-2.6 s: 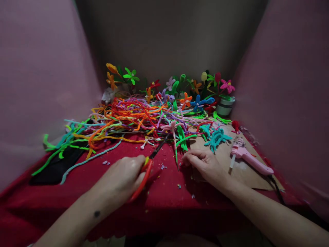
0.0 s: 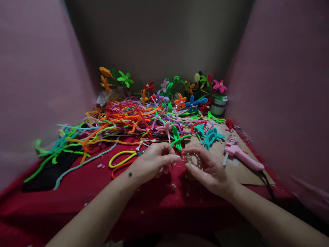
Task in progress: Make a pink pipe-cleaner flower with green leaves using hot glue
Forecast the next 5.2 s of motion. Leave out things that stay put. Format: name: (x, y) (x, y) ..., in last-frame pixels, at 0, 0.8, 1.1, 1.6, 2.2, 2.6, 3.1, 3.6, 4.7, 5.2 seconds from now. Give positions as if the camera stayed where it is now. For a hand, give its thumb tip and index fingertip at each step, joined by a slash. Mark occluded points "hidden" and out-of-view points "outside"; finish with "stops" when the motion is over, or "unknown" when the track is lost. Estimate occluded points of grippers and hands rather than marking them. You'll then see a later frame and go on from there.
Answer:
pink pipe-cleaner flower with green leaves: (169, 138) (170, 131) (171, 127) (176, 114) (170, 115) (170, 120) (169, 119) (173, 127) (219, 107) (213, 109)
white ring-shaped spool: (193, 161) hidden hidden hidden hidden hidden hidden hidden (203, 160) (203, 160)
left hand: (180, 156)/(174, 159) (179, 148)/(174, 154) (183, 148)/(179, 153) (178, 143)/(177, 149) (172, 132)/(173, 131) (172, 142)/(178, 135) (174, 137)/(171, 134) (173, 141)/(176, 142) (171, 140)/(173, 142) (171, 142)/(173, 145)
right hand: (190, 165)/(185, 153) (184, 164)/(182, 161) (176, 162)/(176, 165) (179, 158)/(169, 157) (170, 146)/(167, 148) (171, 142)/(171, 150) (172, 140)/(171, 150) (171, 144)/(166, 144) (223, 124)/(224, 128) (220, 124)/(221, 125)

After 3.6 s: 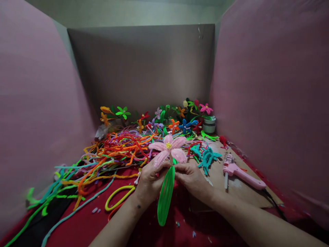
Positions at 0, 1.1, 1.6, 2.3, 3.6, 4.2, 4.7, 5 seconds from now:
scissors with yellow and red handles: (122, 198) (122, 198) (122, 198) (122, 198) (122, 198) (122, 198) (122, 198) (128, 194)
pink pipe-cleaner flower with green leaves: (169, 156) (210, 127) (205, 129) (202, 133) stops
left hand: (171, 170)/(173, 171) (170, 167)/(172, 169) (170, 170)/(173, 172) (170, 171)/(172, 173) (167, 167)/(168, 170) (167, 169)/(169, 173) (167, 170)/(169, 173) (152, 174)/(152, 174)
right hand: (169, 174)/(165, 174) (217, 143)/(219, 146) (215, 142)/(217, 143) (208, 139)/(211, 139) (177, 170)/(178, 173) (170, 188)/(169, 192) (168, 199)/(166, 203) (170, 197)/(168, 201)

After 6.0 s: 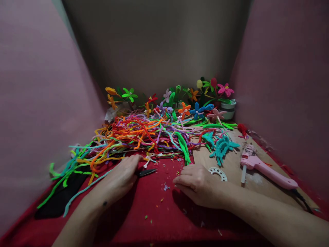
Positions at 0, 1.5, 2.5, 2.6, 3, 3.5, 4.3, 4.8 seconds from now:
thin stem with yellow tip: hidden hidden hidden (138, 147) (142, 147) (161, 147) (166, 148) (168, 148)
right hand: (178, 184)/(175, 187) (178, 185)/(176, 189) (178, 181)/(175, 184) (179, 177)/(175, 178) (175, 162)/(171, 150) (174, 160)/(169, 164) (172, 162)/(171, 169) (172, 163)/(172, 169)

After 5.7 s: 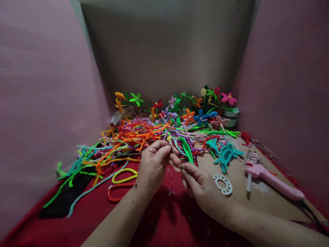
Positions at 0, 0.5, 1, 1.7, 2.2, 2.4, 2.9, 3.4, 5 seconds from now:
scissors with yellow and red handles: (130, 183) (130, 183) (130, 183) (130, 183) (134, 183) (133, 180) (154, 176) (157, 177) hidden
thin stem with yellow tip: (175, 154) (177, 153) (186, 167) (184, 178) (185, 178) (187, 178) (193, 181) (193, 184) (197, 187)
left hand: (172, 147)/(173, 150) (177, 152)/(177, 153) (190, 166)/(186, 171) (171, 170)/(172, 169) (126, 183)/(129, 182) (124, 184)/(127, 183) (143, 181)/(145, 184) (145, 184)/(147, 187) unknown
right hand: (181, 171)/(182, 182) (181, 170)/(177, 177) (191, 159)/(191, 160) (189, 164)/(187, 163) (187, 167)/(185, 161) (188, 166)/(187, 161) (190, 167)/(190, 160) (189, 169)/(189, 162) (191, 171)/(189, 163)

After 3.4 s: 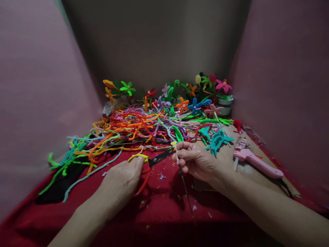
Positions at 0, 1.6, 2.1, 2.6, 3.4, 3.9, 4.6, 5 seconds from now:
scissors with yellow and red handles: (148, 164) hidden hidden (130, 162) (125, 164) stops
thin stem with yellow tip: (180, 168) (184, 171) (180, 171) (178, 167) (179, 147) (176, 137) (166, 139) (160, 135)
right hand: (177, 154)/(178, 149) (179, 156)/(177, 149) (178, 156)/(174, 153) (177, 151)/(176, 150) (182, 142)/(181, 141) (184, 139)/(183, 131) (184, 136)/(184, 142) (170, 169)/(186, 176)

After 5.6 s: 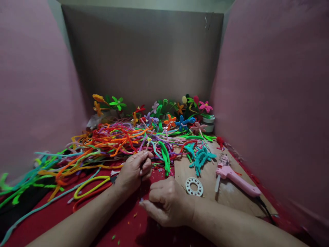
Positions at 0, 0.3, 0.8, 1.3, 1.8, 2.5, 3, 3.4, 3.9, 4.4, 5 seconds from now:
thin stem with yellow tip: (145, 154) (146, 153) (147, 154) (148, 153) (151, 154) (159, 152) (164, 153) (166, 156) (173, 157) (176, 162) (171, 164)
teal pipe-cleaner petal: hidden hidden hidden hidden hidden hidden (199, 154) (196, 152) (188, 155) (191, 161) (189, 161)
left hand: (150, 153)/(153, 157) (149, 152)/(152, 156) (149, 151)/(152, 156) (150, 152)/(153, 157) (153, 155)/(154, 159) (161, 151)/(163, 155) (167, 152)/(169, 157) (169, 154)/(170, 158) (179, 159)/(179, 163) (185, 171)/(181, 180) (185, 175)/(178, 177)
right hand: (142, 208)/(159, 213) (142, 208)/(157, 214) (144, 209)/(159, 214) (142, 209)/(156, 213) (145, 204)/(161, 213) (206, 145)/(202, 145) (200, 145)/(198, 147) (201, 141)/(196, 141) (197, 152)/(198, 149) (201, 157)/(203, 155) (228, 165)/(223, 158)

